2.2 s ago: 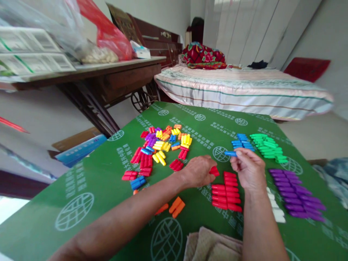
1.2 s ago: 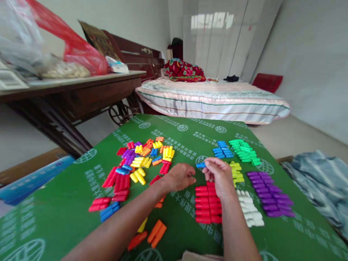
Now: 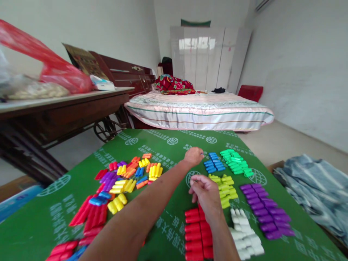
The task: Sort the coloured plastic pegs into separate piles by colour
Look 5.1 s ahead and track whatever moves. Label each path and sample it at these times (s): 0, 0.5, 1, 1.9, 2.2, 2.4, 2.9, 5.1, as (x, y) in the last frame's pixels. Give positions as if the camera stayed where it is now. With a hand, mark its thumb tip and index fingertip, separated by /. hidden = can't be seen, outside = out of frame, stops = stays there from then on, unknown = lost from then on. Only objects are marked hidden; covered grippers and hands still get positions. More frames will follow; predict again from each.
blue plastic peg: (203, 154) (208, 156) (209, 159) (205, 168) (205, 168) (205, 168) (205, 168) hidden
bunch of blue plastic pegs: (78, 254) (78, 254) (78, 254) (78, 254) (78, 254) (78, 254) outside (205, 161)
left hand: (203, 157)/(204, 158) (209, 158)/(207, 156) (207, 160)/(208, 161) (134, 189)/(137, 192) (98, 233)/(105, 231) outside outside (173, 165)/(173, 164)
right hand: (191, 180)/(190, 180) (188, 183)/(187, 182) (187, 184)/(185, 185) (185, 194)/(187, 190) (185, 197)/(188, 191) (185, 197)/(189, 191) (185, 194)/(187, 191) (182, 193)/(182, 194)

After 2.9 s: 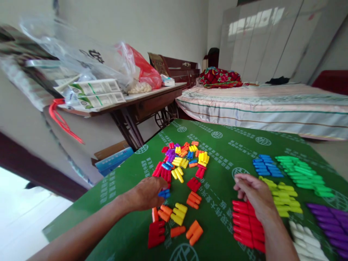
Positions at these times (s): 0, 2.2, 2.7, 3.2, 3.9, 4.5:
bunch of blue plastic pegs: (164, 193) (256, 155) stops
pair of blue plastic pegs: (167, 166) (167, 166) (167, 166) (164, 169) (213, 165) (213, 173)
left hand: (160, 200)/(164, 195) (219, 151)/(218, 150) (166, 159)/(168, 161) (159, 168)/(166, 167) (209, 169)/(209, 166) (208, 176)/(212, 173)

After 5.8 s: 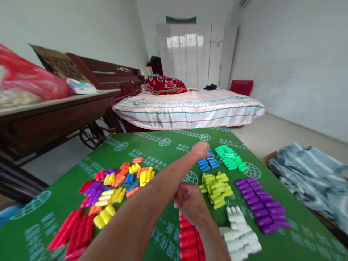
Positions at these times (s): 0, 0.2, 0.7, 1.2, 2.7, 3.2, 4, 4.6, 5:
blue plastic peg: (133, 187) (133, 187) (133, 187) (133, 187) (135, 189) (135, 187) (214, 159) (214, 159) hidden
left hand: (210, 155)/(207, 151) (211, 154)/(207, 152) (192, 152)/(191, 149) (119, 181)/(119, 182) (131, 195)/(130, 197) (132, 194)/(134, 191) (209, 161)/(211, 160) (212, 157)/(212, 156) (180, 154)/(180, 155)

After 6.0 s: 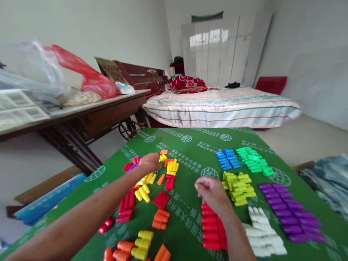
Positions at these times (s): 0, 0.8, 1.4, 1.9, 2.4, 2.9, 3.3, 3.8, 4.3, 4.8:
pair of blue plastic pegs: (190, 164) (240, 160) (234, 159) hidden hidden hidden hidden hidden hidden hidden
blue plastic peg: hidden hidden hidden hidden hidden (145, 178) (148, 171) (175, 161) (221, 151) (226, 155)
left hand: (160, 166)/(159, 163) (236, 162)/(235, 160) (226, 155)/(222, 153) (151, 165)/(149, 166) (142, 175)/(145, 174) (138, 183)/(146, 178) (145, 176)/(146, 174) (174, 166)/(172, 166) (219, 155)/(218, 154) (225, 162)/(222, 159)

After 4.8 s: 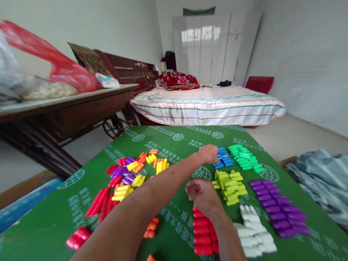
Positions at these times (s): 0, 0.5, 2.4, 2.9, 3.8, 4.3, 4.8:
blue plastic peg: (219, 154) (215, 152) (212, 151) (214, 152) (215, 155) hidden hidden
left hand: (217, 161)/(215, 158) (216, 154)/(213, 153) (213, 149)/(210, 148) (216, 150)/(213, 150) (213, 151)/(211, 152) (143, 184)/(142, 187) outside
right hand: (187, 189)/(185, 191) (186, 188)/(185, 191) (187, 190)/(185, 190) (186, 190)/(185, 191) (187, 189)/(185, 192) (185, 191)/(185, 192) (174, 199)/(180, 196)

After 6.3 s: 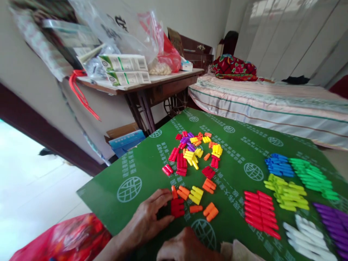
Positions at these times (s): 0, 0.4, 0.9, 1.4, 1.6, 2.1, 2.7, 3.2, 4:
bunch of red plastic pegs: (177, 207) (176, 203) (178, 192) (209, 171) (233, 174) (249, 172) (252, 173) stops
left hand: (170, 216)/(175, 199) (172, 212)/(178, 199) (177, 202)/(177, 194) (212, 178)/(210, 174) (232, 179)/(229, 175) (248, 178)/(246, 174) (252, 178)/(249, 173) (253, 177)/(249, 171) (254, 177)/(251, 173)

